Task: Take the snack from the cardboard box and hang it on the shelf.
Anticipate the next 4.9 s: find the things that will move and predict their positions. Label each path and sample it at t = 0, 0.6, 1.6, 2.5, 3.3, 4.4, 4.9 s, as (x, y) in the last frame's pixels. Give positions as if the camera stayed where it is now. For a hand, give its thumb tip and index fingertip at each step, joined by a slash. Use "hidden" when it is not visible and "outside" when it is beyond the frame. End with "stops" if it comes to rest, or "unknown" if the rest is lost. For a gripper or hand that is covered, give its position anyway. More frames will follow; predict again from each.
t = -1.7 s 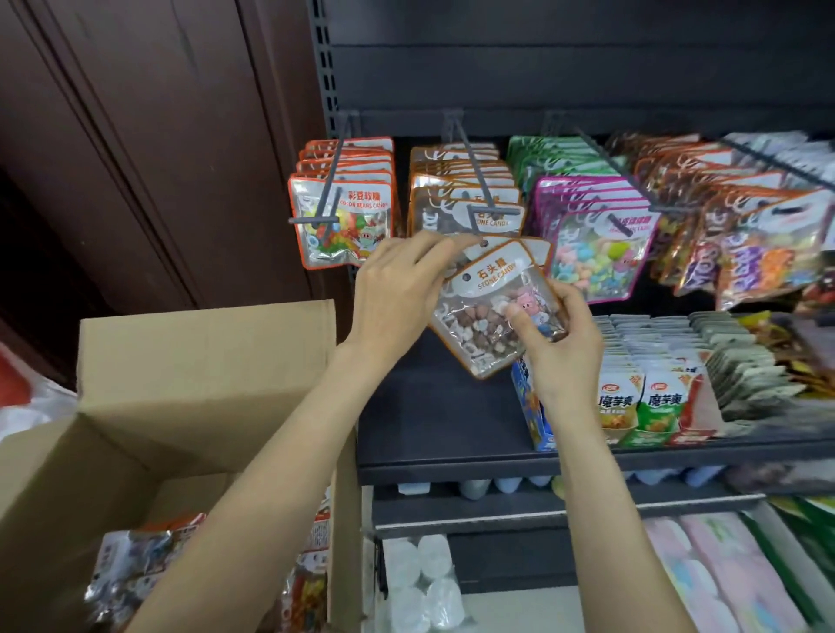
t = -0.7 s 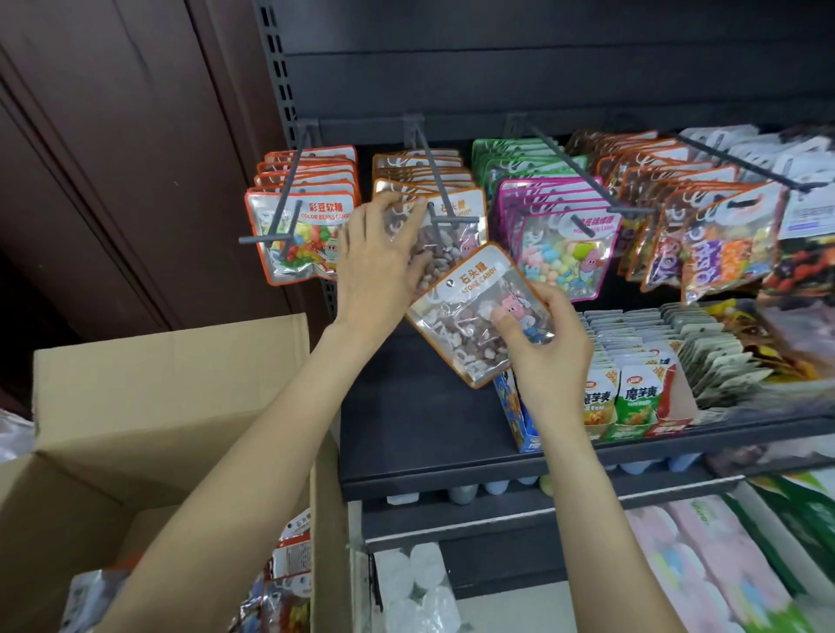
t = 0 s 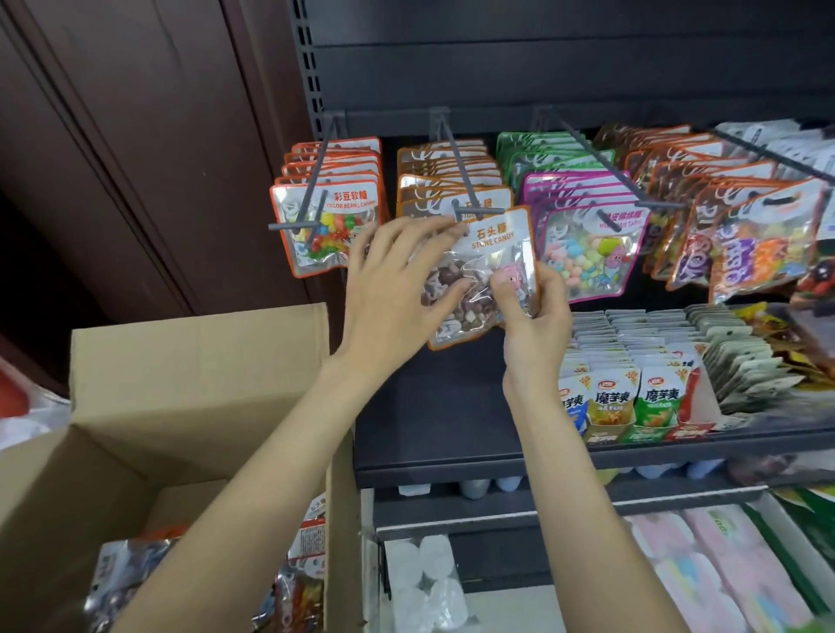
brown-edged stone candy packet: (476, 277) (467, 240) (469, 249) stops
orange-edged jelly bean packet: hidden hidden (323, 593) (323, 593) (315, 584) (241, 502) (254, 421)
brown-edged stone candy packet: hidden hidden hidden hidden hidden (193, 454) (142, 409)
left hand: (465, 273)/(453, 228) (442, 230)/(434, 193) (176, 466)/(191, 453) (256, 604)/(262, 510) (255, 596)/(269, 508) (182, 443)/(183, 459) (166, 428)/(171, 405)
right hand: (498, 271)/(514, 260) (462, 261)/(525, 206) (291, 459)/(273, 450) (307, 561)/(288, 494) (303, 527)/(289, 507) (243, 469)/(242, 478) (252, 409)/(249, 399)

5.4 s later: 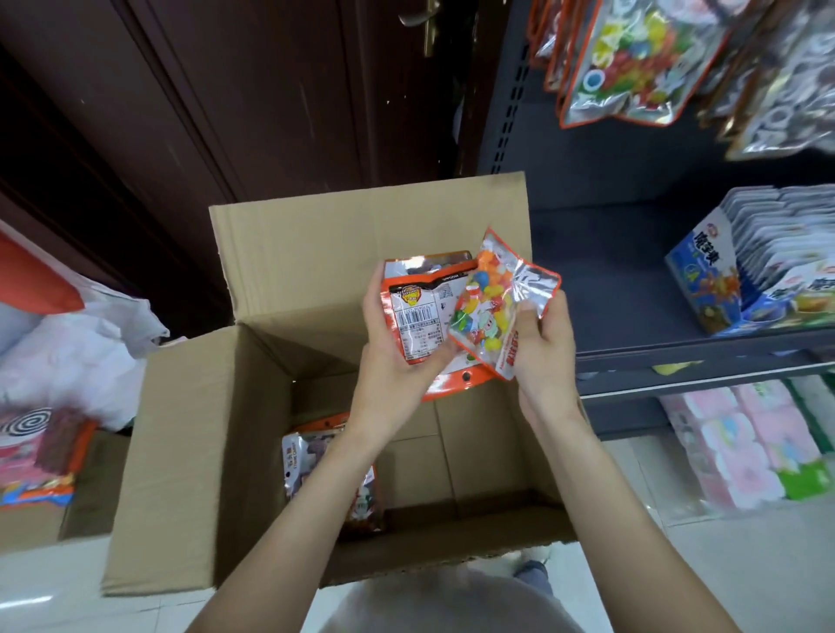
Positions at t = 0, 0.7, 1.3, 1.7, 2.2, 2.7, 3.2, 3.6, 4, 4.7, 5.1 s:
orange-edged jelly bean packet: (502, 307) outside outside outside outside (823, 148) (757, 106) outside stops
orange-edged jelly bean packet: (431, 324) (713, 353) outside (704, 319) (578, 171) (558, 162) (545, 192) (568, 234) (637, 262) (672, 258) (749, 225)
brown-edged stone candy packet: hidden hidden hidden hidden hidden hidden hidden hidden hidden (655, 348) (627, 302)
brown-edged stone candy packet: hidden hidden hidden hidden hidden hidden hidden hidden hidden (572, 302) (544, 302)
left hand: (464, 344)/(396, 267) (740, 375)/(682, 286) outside (764, 324)/(688, 268) (624, 186)/(518, 116) (598, 155)/(484, 97) (568, 197)/(474, 125) (585, 233)/(492, 163) (697, 283)/(585, 208) (648, 331)/(547, 243) (602, 338)/(520, 249)
right hand: (523, 298)/(519, 285) outside outside outside (781, 118)/(832, 86) (821, 63)/(804, 47) (751, 44)/(750, 18) (741, 90)/(765, 25) (669, 263)/(690, 207) (717, 322)/(708, 233) (793, 246)/(794, 216)

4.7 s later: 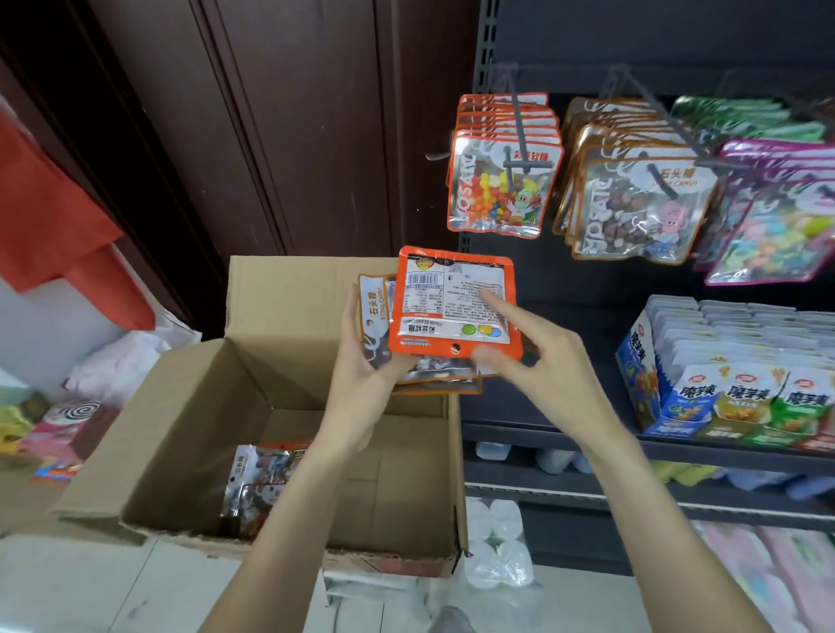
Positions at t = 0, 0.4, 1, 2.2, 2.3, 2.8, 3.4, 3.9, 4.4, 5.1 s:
orange-edged jelly bean packet: (457, 304) (510, 288) (516, 239) (503, 190) stops
brown-edged stone candy packet: (441, 367) (435, 336) (435, 310) (468, 304) (490, 309) (661, 300) (675, 250) (681, 242) (644, 210) (670, 203)
brown-edged stone candy packet: (376, 320) (371, 321) (374, 292) (407, 294) (424, 299) (509, 348) (581, 341) (580, 329) (569, 311) (638, 337)
brown-edged stone candy packet: hidden hidden hidden (423, 374) (425, 371) (479, 309) (540, 328) (539, 322) (537, 317) (626, 278)
left hand: (425, 348)/(370, 282) (414, 358)/(357, 285) (415, 332)/(371, 271) (424, 329)/(390, 283) (417, 320)/(399, 290) (491, 308)/(494, 294) (596, 281)/(627, 226) (585, 269)/(615, 209) (575, 252)/(579, 191) (618, 264)/(624, 249)
right hand: (475, 350)/(481, 290) (531, 303)/(537, 285) (555, 215)/(546, 190) (465, 334)/(487, 317) (495, 333)/(514, 317) (676, 317)/(695, 305) (705, 221)/(754, 180) (706, 209)/(718, 180) (647, 198)/(672, 185) (668, 316)/(705, 298)

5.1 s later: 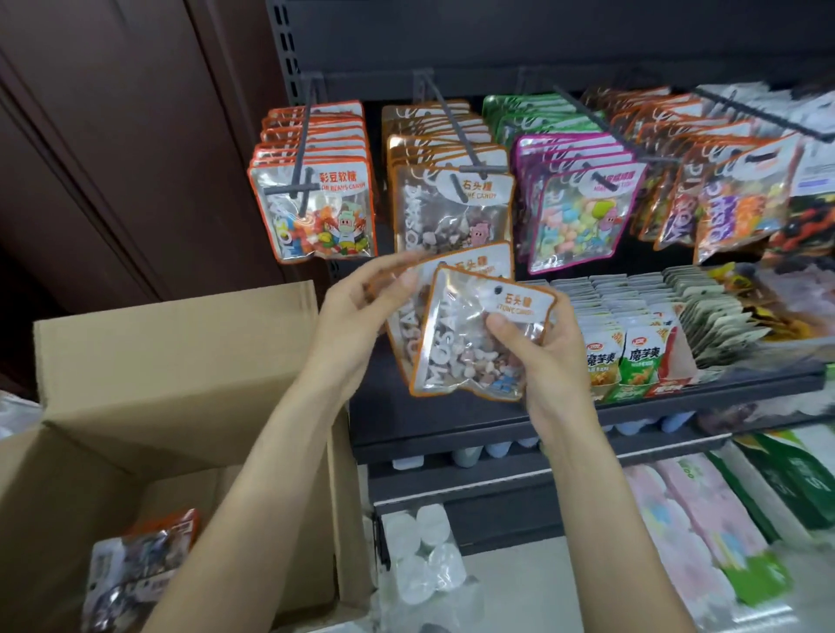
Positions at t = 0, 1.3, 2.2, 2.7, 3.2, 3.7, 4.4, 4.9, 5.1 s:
brown-edged stone candy packet: (480, 335) (504, 283) (459, 246) (454, 212) (450, 222) stops
brown-edged stone candy packet: (437, 287) (463, 216) hidden hidden hidden hidden hidden hidden hidden
left hand: (419, 276)/(426, 259) (428, 219)/(430, 175) (453, 247)/(430, 192) (453, 232)/(426, 170) (413, 289)/(398, 242) (93, 550)/(106, 505) (176, 541)/(186, 487) (159, 572)/(192, 498) (158, 561)/(194, 498)
right hand: (485, 317)/(515, 293) (523, 262)/(527, 225) (480, 215)/(483, 185) (459, 214)/(473, 180) (474, 270)/(468, 243) (226, 492)/(215, 481) (183, 554)/(208, 506) (165, 594)/(181, 536) (186, 579)/(193, 541)

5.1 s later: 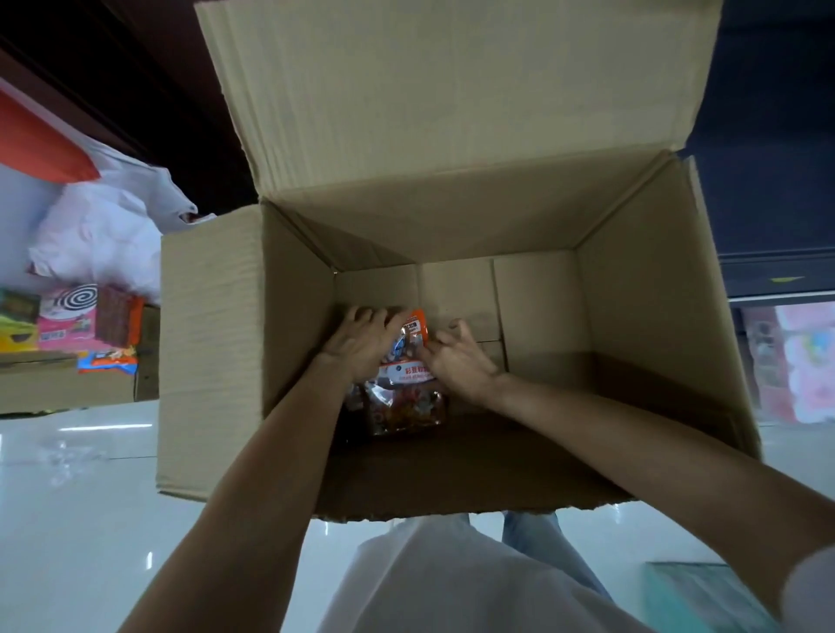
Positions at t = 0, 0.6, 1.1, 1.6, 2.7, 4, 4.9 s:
brown-edged stone candy packet: hidden hidden hidden (394, 354) outside outside outside
orange-edged jelly bean packet: (404, 398) (424, 365) (427, 367) (448, 343) outside hidden outside
left hand: (385, 358)/(406, 300) (398, 375)/(399, 294) (394, 378)/(400, 298) (410, 331)/(435, 269) outside unknown
right hand: (423, 379)/(414, 342) (429, 374)/(428, 306) (436, 373)/(410, 311) (460, 356)/(440, 294) outside outside outside

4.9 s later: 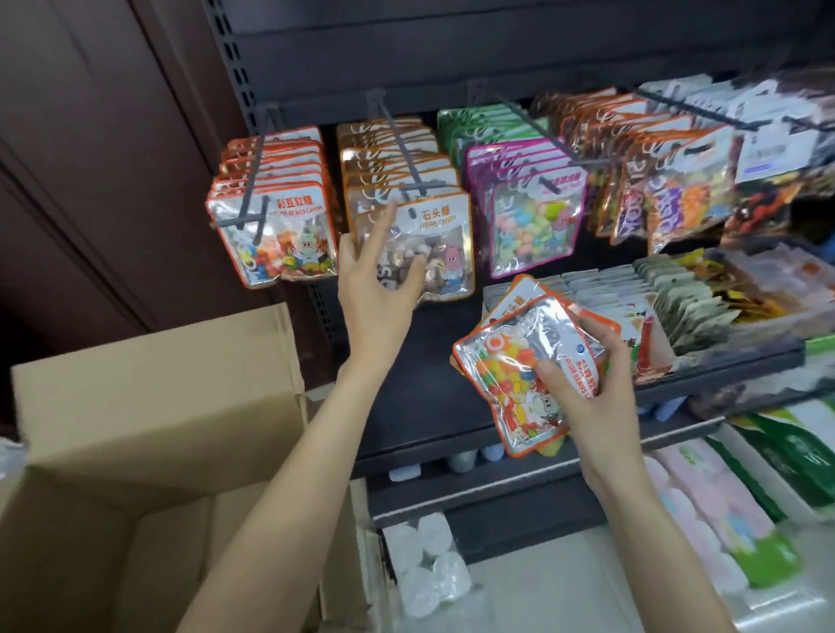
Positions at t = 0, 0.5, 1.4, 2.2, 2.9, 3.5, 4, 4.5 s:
brown-edged stone candy packet: (420, 248) (412, 224) (412, 238) stops
orange-edged jelly bean packet: (524, 375) (539, 367) (490, 390) (377, 409) (250, 296) (261, 267) (269, 241) (234, 233)
brown-edged stone candy packet: (515, 295) (508, 295) (455, 304) (456, 363) (389, 380) (383, 369) (379, 363) (372, 368)
orange vitamin C gummy packet: (594, 326) (591, 304) (527, 304) (491, 324) (442, 327) (441, 320) (442, 315) (422, 317)
left hand: (419, 256)/(389, 203) (415, 217)/(383, 189) (492, 387)/(453, 327) (375, 403)/(330, 365) (245, 297)/(199, 264) (258, 269)/(221, 243) (271, 264)/(226, 247) (434, 428)/(386, 324)
right hand: (538, 361)/(577, 318) (545, 355)/(574, 303) (550, 339)/(522, 317) (471, 357)/(515, 289) (421, 358)/(459, 292) (418, 349)/(462, 284) (418, 345)/(465, 281) (392, 357)/(423, 305)

